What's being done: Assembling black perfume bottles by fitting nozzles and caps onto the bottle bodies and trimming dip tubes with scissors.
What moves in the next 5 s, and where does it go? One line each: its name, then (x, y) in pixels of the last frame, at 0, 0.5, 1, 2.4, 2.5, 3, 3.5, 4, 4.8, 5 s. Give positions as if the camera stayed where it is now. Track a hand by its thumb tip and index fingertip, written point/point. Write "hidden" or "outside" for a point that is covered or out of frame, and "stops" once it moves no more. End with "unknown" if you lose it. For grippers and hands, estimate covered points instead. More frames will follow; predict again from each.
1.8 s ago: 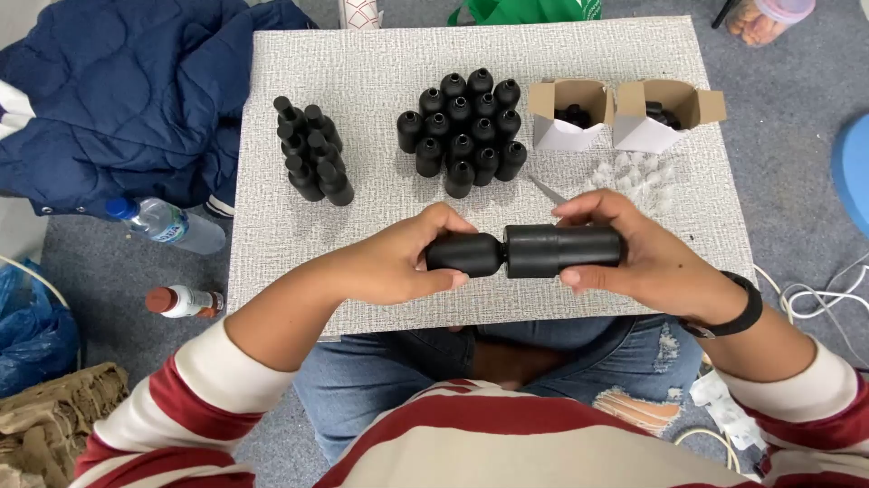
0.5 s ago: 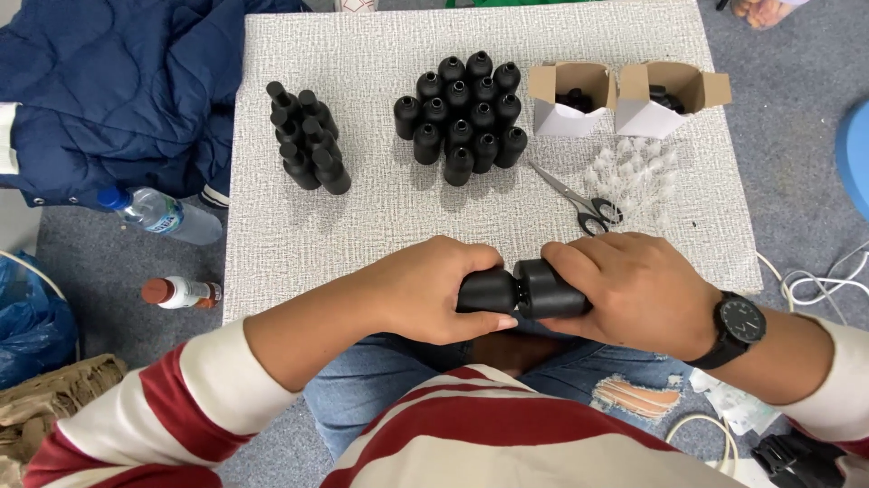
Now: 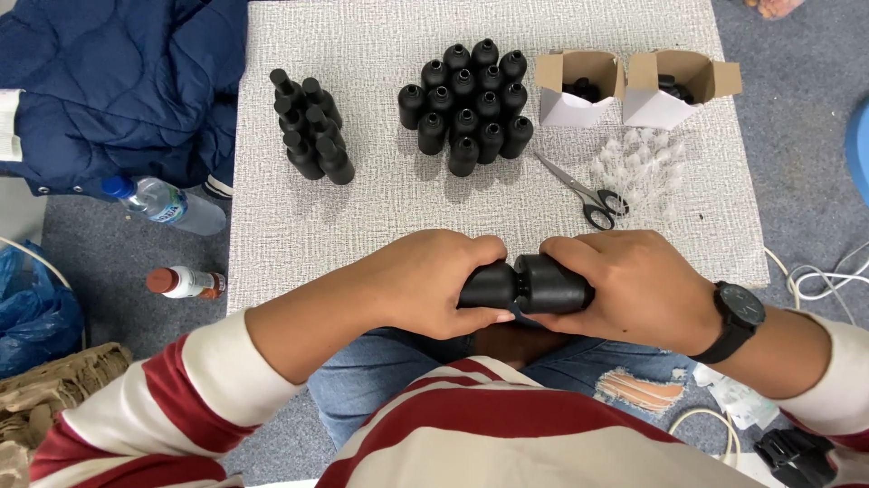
matte black perfume bottle: (483, 286) (483, 262) (488, 269) (474, 274) (474, 282) (483, 282) (486, 283) (459, 241) (493, 274) (494, 273)
black cylindrical pressing tool: (559, 283) (562, 257) (568, 267) (557, 265) (554, 269) (551, 271) (544, 281) (547, 212) (526, 193) (526, 193)
left hand: (502, 320)/(483, 281) (483, 288)/(480, 270) (515, 304)/(503, 277) (483, 308)/(477, 269) (488, 320)/(481, 294) (504, 319)/(478, 302) (484, 302)/(481, 277) (480, 263)/(494, 240) (490, 274)/(535, 288) (500, 268)/(531, 283)
right hand: (540, 312)/(550, 262) (547, 281)/(559, 233) (544, 287)/(563, 236) (546, 294)/(548, 233) (544, 297)/(541, 238) (538, 296)/(540, 241) (523, 318)/(530, 264) (559, 236)/(554, 195) (548, 232)/(493, 205) (519, 232)/(494, 229)

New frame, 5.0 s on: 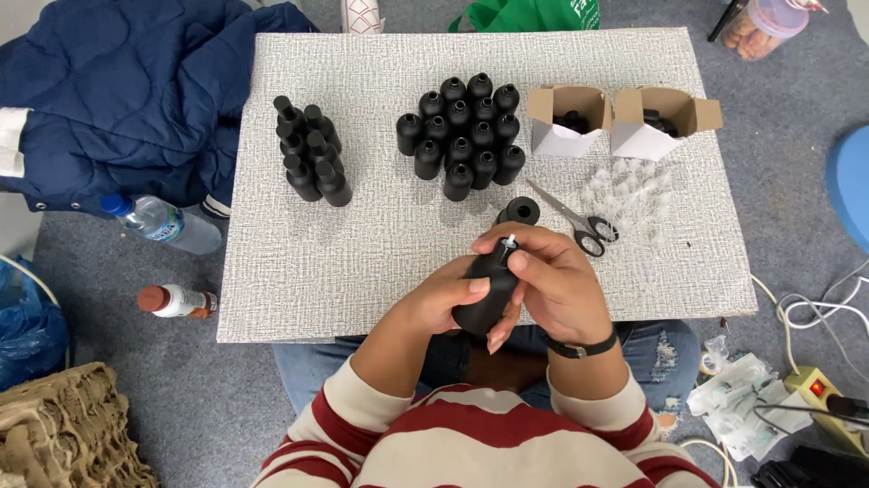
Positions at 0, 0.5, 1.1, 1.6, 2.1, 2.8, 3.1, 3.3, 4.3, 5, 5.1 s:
matte black perfume bottle: (486, 290) (487, 262) (489, 249) (500, 245) (491, 268) (484, 272) (487, 276) (481, 273) (505, 311) (500, 316) (494, 310)
left hand: (492, 285)/(522, 301) (495, 269)/(496, 239) (482, 238)/(486, 202) (496, 204)/(506, 201) (473, 231)/(502, 225) (470, 243)/(487, 233) (471, 243)/(490, 238) (472, 245)/(474, 240) (487, 266)/(500, 260) (491, 286)/(502, 275) (487, 282)/(496, 269)
right hand: (511, 250)/(487, 247) (511, 242)/(504, 229) (489, 269)/(495, 228) (498, 263)/(511, 217) (517, 273)/(490, 251) (507, 285)/(474, 267) (518, 271)/(457, 279) (505, 284)/(472, 264) (542, 288)/(481, 333) (505, 287)/(471, 340) (504, 283)/(460, 330)

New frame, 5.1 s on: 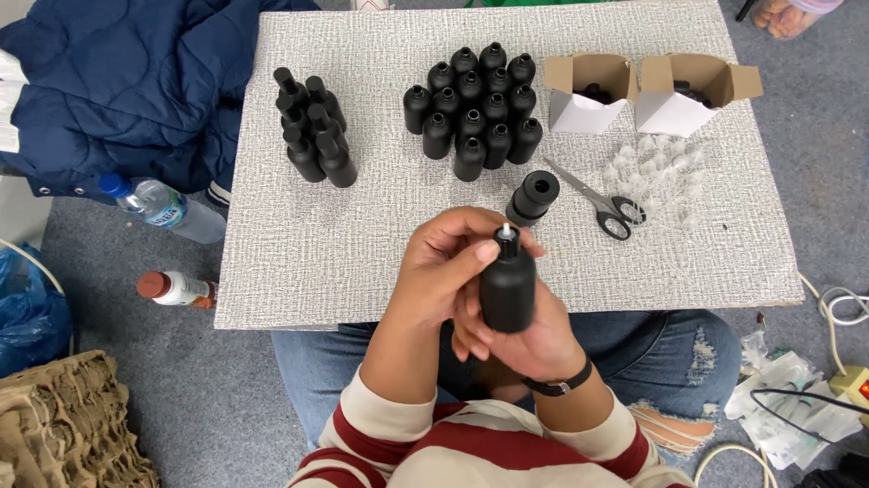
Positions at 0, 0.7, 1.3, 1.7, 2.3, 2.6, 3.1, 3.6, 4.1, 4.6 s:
matte black perfume bottle: (508, 287) (489, 252) (459, 221) (459, 219) (448, 220) (431, 224) (423, 216) (424, 216) (439, 214) (451, 218)
left hand: (499, 251)/(511, 237) (505, 284)/(504, 216) (476, 236)/(463, 201) (475, 233)/(461, 200) (445, 215)/(449, 202) (416, 210)/(442, 207) (425, 216)/(419, 190) (425, 214)/(419, 191) (450, 226)/(434, 201) (451, 232)/(436, 197)
right hand: (520, 260)/(470, 312) (526, 243)/(473, 246) (603, 71)/(595, 66) (576, 97)/(573, 86) (579, 98)/(575, 87) (581, 96)/(571, 89) (588, 90)/(592, 78) (598, 75)/(602, 63) (608, 71)/(595, 69) (592, 88)/(582, 78)

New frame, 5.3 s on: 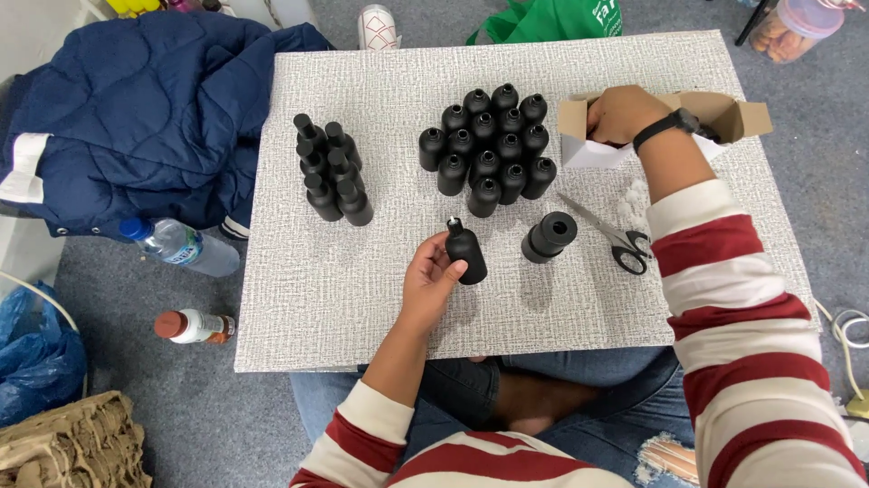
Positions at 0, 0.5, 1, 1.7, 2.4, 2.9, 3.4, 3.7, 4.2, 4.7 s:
matte black perfume bottle: (466, 255) (465, 252) (463, 253) (470, 250) (478, 256) (477, 256) (477, 256) (478, 256) (479, 257) (484, 265)
small black spray nozzle head: hidden hidden hidden hidden (617, 115) (586, 210) (583, 230) (632, 146) hidden hidden
left hand: (463, 263)/(455, 234) (463, 262)/(453, 233) (459, 259)/(454, 233) (455, 247)/(466, 232) (462, 249)/(479, 239) (459, 251)/(476, 247) (459, 251)/(477, 247) (460, 251)/(478, 247) (463, 250)/(479, 246) (494, 271)/(483, 253)
right hand: (604, 136)/(585, 140) (601, 130)/(585, 130) (605, 106)/(610, 112) (603, 118)/(607, 107) (620, 126)/(614, 106) (590, 217)/(586, 200) (592, 230)/(583, 218) (634, 147)/(642, 140) (604, 219)/(604, 209) (594, 227)/(604, 221)

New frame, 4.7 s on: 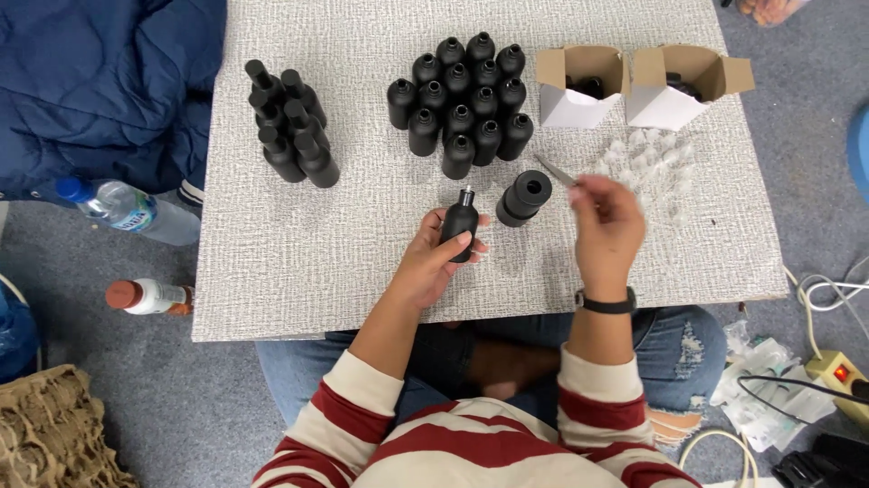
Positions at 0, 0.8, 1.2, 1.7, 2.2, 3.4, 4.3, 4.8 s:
matte black perfume bottle: (459, 230) (470, 249) (465, 248) (450, 253) (424, 251) (449, 263) (454, 267) (455, 265)
small black spray nozzle head: hidden (534, 219) (538, 221) (524, 227) (514, 241) (516, 250) stops
left hand: (469, 235)/(458, 218) (459, 248)/(475, 220) (483, 270)/(469, 216) (469, 274)/(447, 230) (426, 276)/(400, 222) (456, 296)/(426, 245) (464, 301)/(439, 251) (465, 295)/(437, 251)
right hand: (573, 189)/(584, 182) (547, 224)/(533, 205) (552, 225)/(545, 217) (537, 239)/(533, 219) (524, 249)/(523, 223) (524, 257)/(521, 239) (528, 251)/(518, 236) (532, 249)/(523, 231)

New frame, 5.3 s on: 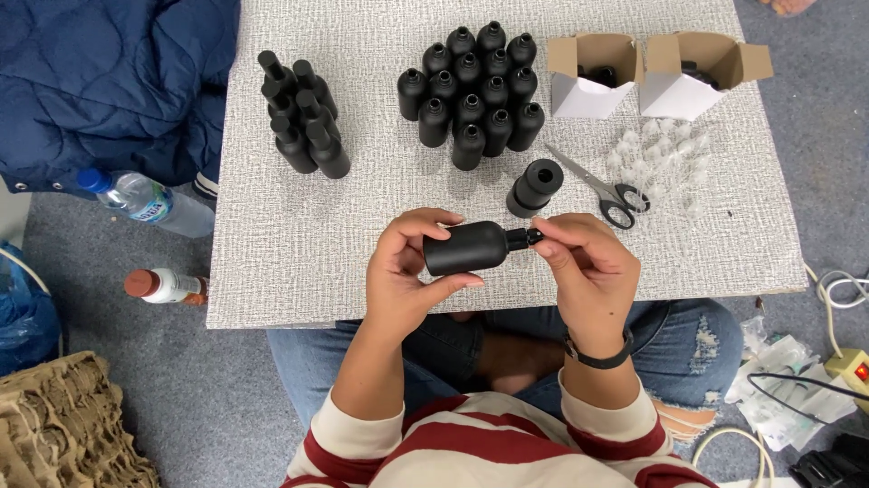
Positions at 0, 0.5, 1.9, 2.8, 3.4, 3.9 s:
matte black perfume bottle: (466, 248) (484, 257) (480, 265) (475, 270) (493, 254) (504, 214)
small black spray nozzle head: (534, 236) (530, 223) (523, 233) (514, 239) (530, 207) (520, 157)
left hand: (477, 278)/(442, 237) (500, 278)/(487, 230) (489, 278)/(492, 241) (484, 281)/(490, 245) (491, 261)/(501, 229) (490, 262)/(478, 192)
right hand: (542, 239)/(542, 222) (533, 227)/(537, 210) (532, 238)/(526, 230) (531, 230)/(519, 250) (563, 215)/(539, 188) (518, 230)/(531, 179)

